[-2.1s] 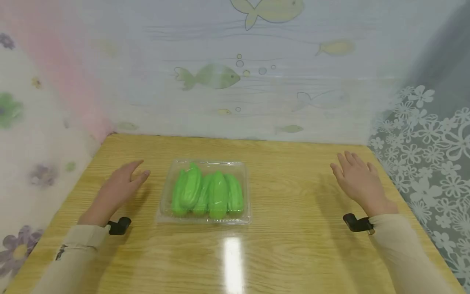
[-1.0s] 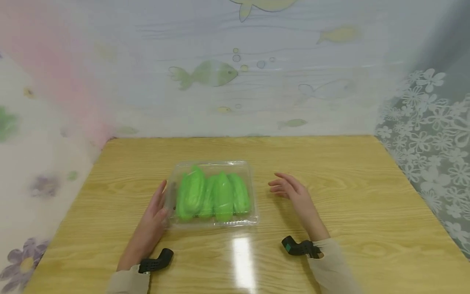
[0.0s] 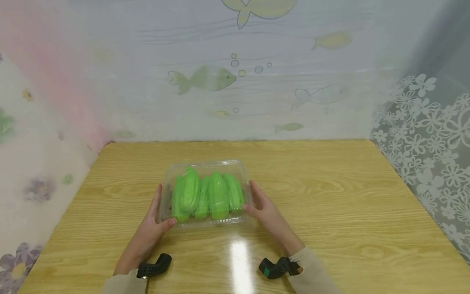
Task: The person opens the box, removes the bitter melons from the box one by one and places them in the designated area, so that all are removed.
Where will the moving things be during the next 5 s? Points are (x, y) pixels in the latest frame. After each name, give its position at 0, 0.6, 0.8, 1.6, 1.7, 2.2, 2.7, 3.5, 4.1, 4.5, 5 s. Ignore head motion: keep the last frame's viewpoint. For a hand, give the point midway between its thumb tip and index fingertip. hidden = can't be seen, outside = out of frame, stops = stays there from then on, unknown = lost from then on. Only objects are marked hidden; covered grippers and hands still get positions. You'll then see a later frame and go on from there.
right hand: (245, 192) (242, 200) (242, 201) (240, 199) (240, 199) (239, 201) (240, 202) (243, 210) (244, 211) (242, 209) (243, 207)

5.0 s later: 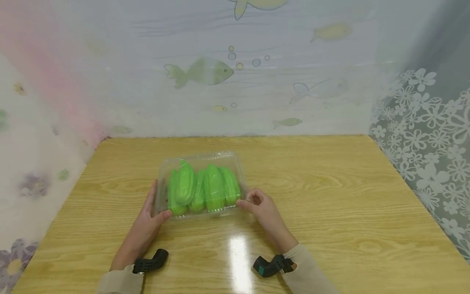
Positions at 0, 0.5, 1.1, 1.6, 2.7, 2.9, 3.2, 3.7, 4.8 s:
right hand: (241, 203) (241, 202) (244, 201) (242, 192) (237, 190) (235, 185) (235, 172) stops

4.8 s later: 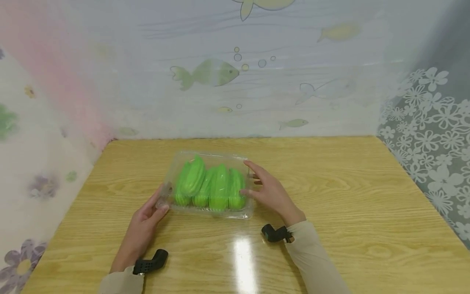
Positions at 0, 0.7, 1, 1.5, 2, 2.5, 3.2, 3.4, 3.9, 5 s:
clear plastic clamshell box: (209, 185) (212, 184) (212, 185) (210, 192) (209, 196) (209, 198) (209, 199) (209, 197) (212, 194) (215, 190)
green bitter melon: (219, 188) (222, 188) (222, 189) (222, 196) (221, 202) (221, 204) (222, 206) (221, 208) (223, 212) (224, 213)
left hand: (164, 194) (163, 196) (162, 195) (164, 194) (167, 193) (168, 197) (170, 197) stops
right hand: (240, 176) (244, 174) (243, 175) (242, 175) (243, 169) (246, 167) (251, 172) (252, 172) (255, 171) (256, 170)

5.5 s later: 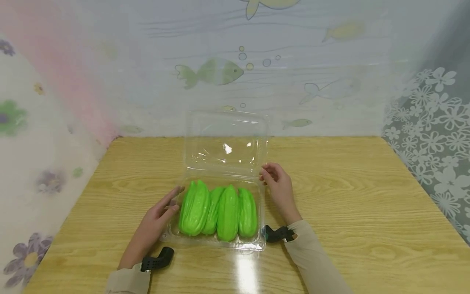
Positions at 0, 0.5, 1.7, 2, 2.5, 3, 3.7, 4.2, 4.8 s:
clear plastic clamshell box: (220, 189) (222, 197) (222, 198) (222, 198) (221, 195) (216, 182) (216, 179) (216, 180) (216, 185)
green bitter melon: (228, 212) (232, 220) (228, 209) (228, 209) (228, 209) (228, 209) (228, 209) (224, 196) (227, 202)
left hand: (176, 196) (175, 202) (176, 203) (176, 202) (176, 197) (175, 179) (175, 177) (173, 179) (170, 187)

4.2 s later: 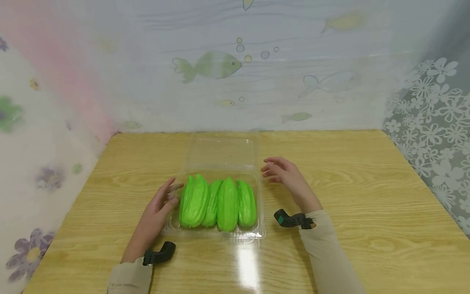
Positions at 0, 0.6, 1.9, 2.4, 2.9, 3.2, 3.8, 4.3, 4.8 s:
green bitter melon: (228, 204) (231, 210) (230, 208) (228, 207) (227, 208) (226, 207) (223, 205) (235, 194) (242, 186)
left hand: (173, 188) (171, 197) stops
right hand: (264, 163) (263, 166) (230, 184) (225, 190) (220, 198) (218, 202) (217, 196) (228, 184) (236, 176)

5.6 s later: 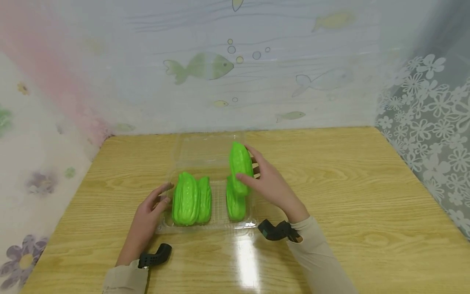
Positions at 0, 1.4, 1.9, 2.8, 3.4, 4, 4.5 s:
green bitter melon: (242, 169) (269, 163) (275, 165) (285, 165) (292, 166) (303, 168) (308, 170)
right hand: (237, 159) (267, 157) (273, 159) (284, 159) (292, 159) (303, 159) (309, 160)

